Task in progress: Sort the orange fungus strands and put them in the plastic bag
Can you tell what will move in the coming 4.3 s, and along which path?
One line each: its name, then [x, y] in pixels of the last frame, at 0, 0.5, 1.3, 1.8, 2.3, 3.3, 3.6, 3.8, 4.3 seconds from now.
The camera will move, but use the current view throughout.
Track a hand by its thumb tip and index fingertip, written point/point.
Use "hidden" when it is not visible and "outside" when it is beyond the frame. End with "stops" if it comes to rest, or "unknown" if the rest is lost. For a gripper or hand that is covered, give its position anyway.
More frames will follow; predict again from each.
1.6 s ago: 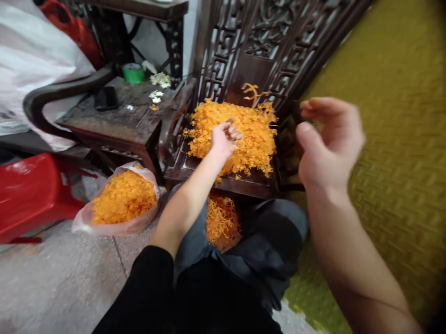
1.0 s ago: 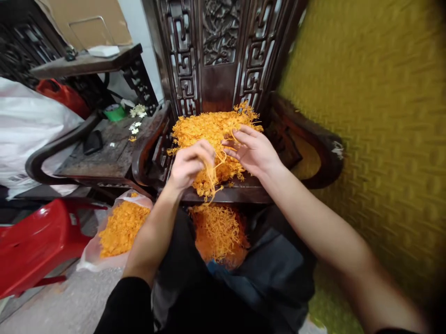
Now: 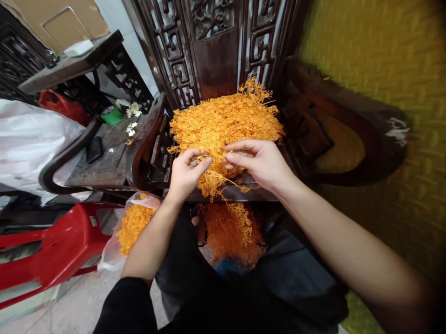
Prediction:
orange branching fungus strand: [214, 176] [210, 183] [214, 178] [207, 179] [209, 178] [210, 184] [210, 186] [210, 185] [218, 188]
left hand: [214, 159]/[207, 156] [208, 170]/[194, 154] [211, 166]/[208, 159] [205, 163]/[198, 152] [210, 175]/[208, 158] [206, 176]/[203, 150] [207, 176]/[204, 144] [209, 176]/[205, 143] [219, 183]/[219, 182]
right hand: [224, 156]/[226, 150] [269, 131]/[268, 130] [260, 119]/[257, 126] [231, 147]/[223, 149] [221, 137]/[228, 147] [223, 141]/[224, 156] [208, 181]/[205, 168] [215, 164]/[219, 173] [243, 135]/[241, 137]

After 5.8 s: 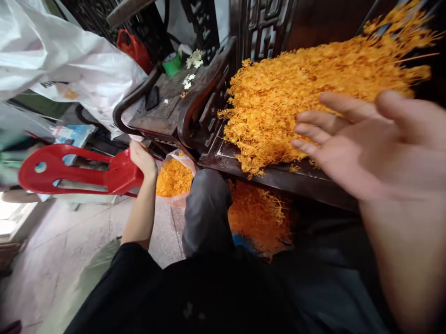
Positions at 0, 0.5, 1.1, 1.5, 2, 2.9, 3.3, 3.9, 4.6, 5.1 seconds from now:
left hand: [142, 142]/[154, 149] [176, 160]/[175, 161] [334, 161]/[344, 145] [307, 152]/[326, 135] [287, 134]/[296, 130] [272, 127]/[275, 124] [265, 126]/[274, 121] [269, 123]/[268, 112] [252, 118]/[272, 85] [244, 130]/[261, 108]
right hand: [377, 97]/[312, 105] [407, 107]/[433, 95] [378, 118]/[408, 105] outside unknown

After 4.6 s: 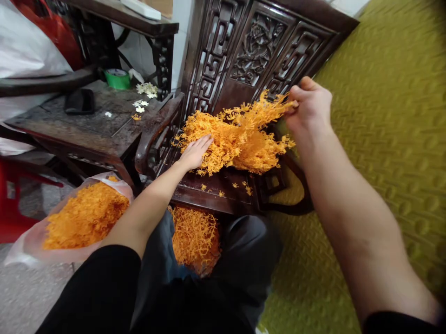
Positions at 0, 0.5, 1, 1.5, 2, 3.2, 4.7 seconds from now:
orange branching fungus strand: [263, 112] [268, 108] [272, 104] [264, 125] [285, 102] [306, 98] [274, 116]
left hand: [199, 156]/[212, 138] [190, 163]/[202, 149] [197, 163]/[206, 161] [212, 180]/[224, 176] [244, 159]/[239, 136] [258, 160]/[275, 147] [216, 159]/[219, 155]

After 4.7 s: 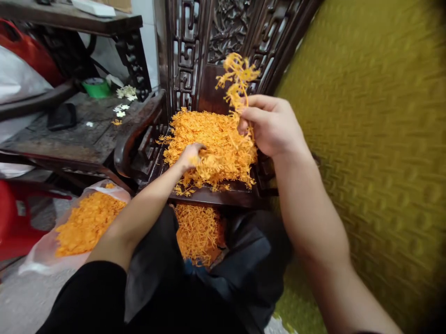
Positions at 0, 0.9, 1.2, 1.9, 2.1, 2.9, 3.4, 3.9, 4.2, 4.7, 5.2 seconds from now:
orange branching fungus strand: [237, 97] [228, 172] [217, 162] [223, 171] [224, 169] [209, 180] [212, 177] [212, 176] [207, 187] [210, 185] [206, 189]
left hand: [204, 152]/[207, 148] [230, 164]/[230, 167] [222, 146]/[214, 150] [227, 152]/[216, 155] [230, 156]/[217, 157] [211, 145]/[201, 147] [215, 149]/[207, 150] [221, 154]/[209, 156] [216, 161]/[210, 161] [208, 157]/[209, 156] [207, 157]/[210, 161]
right hand: [235, 112]/[239, 110] [224, 171]/[219, 171] [223, 165]/[230, 149] [228, 156]/[224, 151] [225, 156]/[226, 146] [256, 141]/[258, 142] [237, 148]/[236, 144] [234, 133]/[230, 147] [247, 143]/[247, 146] [218, 140]/[211, 141] [210, 150]/[208, 139]

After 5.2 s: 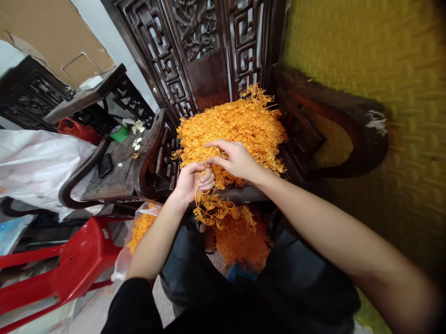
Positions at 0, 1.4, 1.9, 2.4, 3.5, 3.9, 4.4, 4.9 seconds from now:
orange branching fungus strand: [215, 199] [205, 181] [210, 177] [176, 159] [185, 163] [203, 167] [206, 168] [206, 174]
left hand: [207, 166]/[208, 170] [189, 144]/[193, 152] [210, 154]/[206, 146] [182, 147]/[179, 152] [182, 146]/[176, 154] [192, 155]/[183, 153] [199, 158]/[199, 157] [217, 166]/[214, 171]
right hand: [208, 158]/[204, 147] [214, 145]/[210, 147] [209, 166]/[218, 174] [236, 129]/[245, 138] [274, 100]/[270, 117] [236, 133]/[233, 130] [216, 159]/[222, 161] [221, 140]/[227, 152]

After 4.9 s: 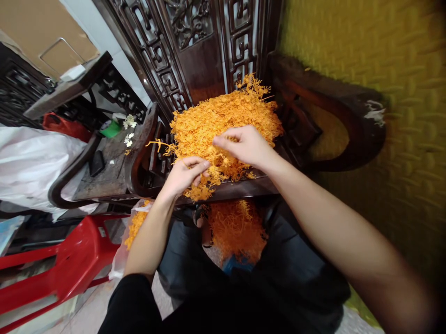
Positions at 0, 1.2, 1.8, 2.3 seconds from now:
orange branching fungus strand: [199, 171] [179, 172] [192, 165] [193, 173]
left hand: [211, 162]/[208, 167] [173, 149]/[173, 161] [188, 152]/[186, 163] [196, 156]/[191, 167]
right hand: [214, 135]/[221, 147] [234, 125]/[244, 126] [225, 115]/[204, 146] [213, 127]/[217, 140]

